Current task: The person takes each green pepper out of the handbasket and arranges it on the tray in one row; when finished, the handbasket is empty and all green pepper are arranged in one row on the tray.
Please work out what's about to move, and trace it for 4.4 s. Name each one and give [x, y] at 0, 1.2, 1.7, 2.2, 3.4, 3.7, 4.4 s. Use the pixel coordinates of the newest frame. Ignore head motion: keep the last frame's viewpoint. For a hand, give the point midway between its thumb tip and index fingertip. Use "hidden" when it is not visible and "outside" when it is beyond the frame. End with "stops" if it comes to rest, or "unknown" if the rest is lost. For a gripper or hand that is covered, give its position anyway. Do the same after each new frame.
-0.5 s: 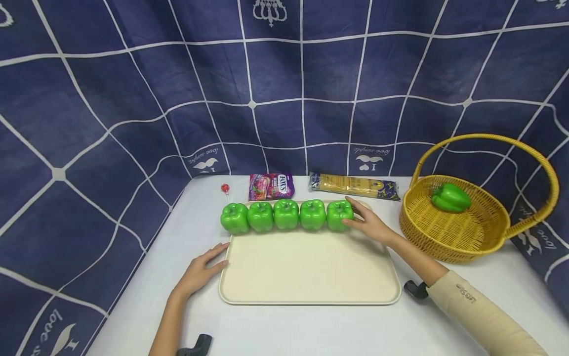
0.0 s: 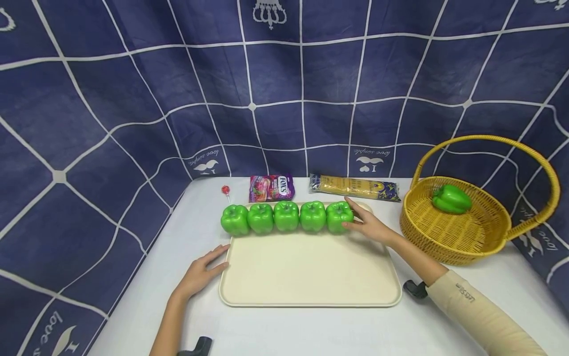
green bell pepper: [453, 200] [450, 198] [447, 197] [445, 197] [443, 205] [435, 201] [378, 209]
right hand: [342, 210] [446, 194] [448, 191] [448, 194] [446, 204] [439, 200] [379, 206]

